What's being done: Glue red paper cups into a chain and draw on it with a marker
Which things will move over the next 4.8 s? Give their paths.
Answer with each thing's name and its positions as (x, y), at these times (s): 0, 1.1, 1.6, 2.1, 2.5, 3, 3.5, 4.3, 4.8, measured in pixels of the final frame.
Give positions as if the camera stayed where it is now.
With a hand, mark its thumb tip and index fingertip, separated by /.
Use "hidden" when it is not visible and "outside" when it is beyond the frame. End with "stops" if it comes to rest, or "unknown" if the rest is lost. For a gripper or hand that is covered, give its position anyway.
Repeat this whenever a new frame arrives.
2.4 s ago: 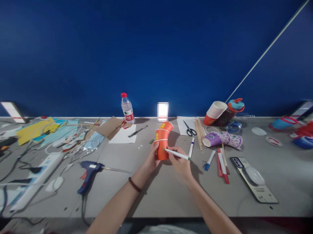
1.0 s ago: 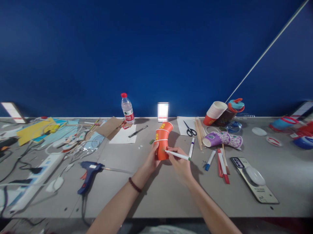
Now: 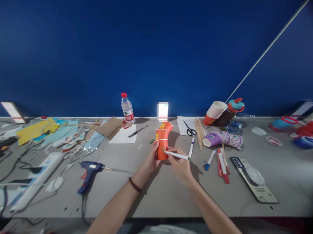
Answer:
white marker with green end: (178, 155) (177, 155) (179, 154) (242, 166) (261, 183) (256, 190) (265, 185) hidden hidden
white computer mouse: (255, 175) (255, 175) (255, 175) (255, 175) (253, 174) (247, 183) (239, 185) stops
right hand: (168, 153)/(167, 153) (168, 153)/(167, 152) (170, 152)/(168, 152) (235, 160)/(237, 154) (248, 175)/(255, 172) (242, 184)/(247, 180) (248, 177)/(255, 176) unknown

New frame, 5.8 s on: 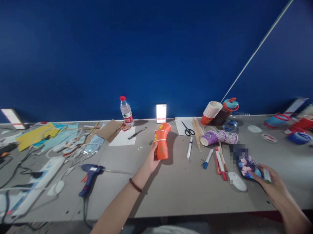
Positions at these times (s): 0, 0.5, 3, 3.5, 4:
white marker with green end: (267, 175) (266, 175) (262, 169) stops
right hand: (248, 170)/(257, 166) (248, 170)/(257, 166) (243, 164)/(254, 161) unknown

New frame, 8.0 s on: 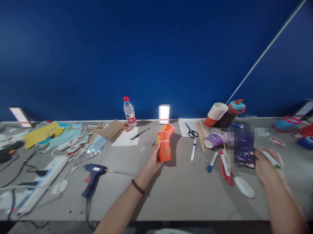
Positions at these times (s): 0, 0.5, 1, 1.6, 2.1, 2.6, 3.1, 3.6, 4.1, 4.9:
white marker with green end: (271, 159) (293, 186) (270, 178) (265, 176) (265, 177) (244, 162) (183, 160) (181, 157) stops
smartphone in pale case: (246, 149) (266, 181) (261, 180) (259, 178) (258, 178) (260, 181) stops
left hand: (160, 143)/(162, 143) (159, 144)/(162, 143) (159, 144)/(162, 143) (160, 144)/(162, 143) (160, 144)/(162, 143) (159, 143)/(165, 145) (159, 143)/(166, 147) stops
right hand: (252, 149)/(263, 151) (274, 177)/(280, 176) (250, 171)/(269, 172) (247, 170)/(262, 171) (246, 171)/(260, 172) (223, 149)/(219, 143) (173, 156)/(173, 155) (173, 155)/(174, 156) stops

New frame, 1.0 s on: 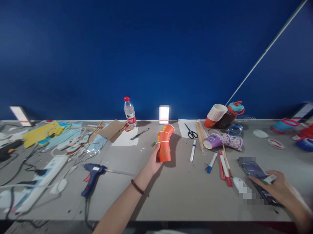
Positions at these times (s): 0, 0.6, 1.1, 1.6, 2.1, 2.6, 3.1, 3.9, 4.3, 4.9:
white marker with green end: (269, 179) (264, 178) (264, 179) (243, 163) (183, 160) (181, 157) stops
left hand: (159, 144)/(162, 144) (160, 144)/(162, 143) (159, 144)/(162, 144) (159, 143)/(165, 145) stops
right hand: (249, 173)/(268, 174) (246, 171)/(261, 173) (246, 172)/(260, 174) (222, 150)/(219, 144) (172, 156)/(173, 155) (173, 155)/(173, 157) (171, 156)/(171, 156) (171, 157)/(172, 158) (171, 157)/(172, 159) (171, 157)/(172, 157)

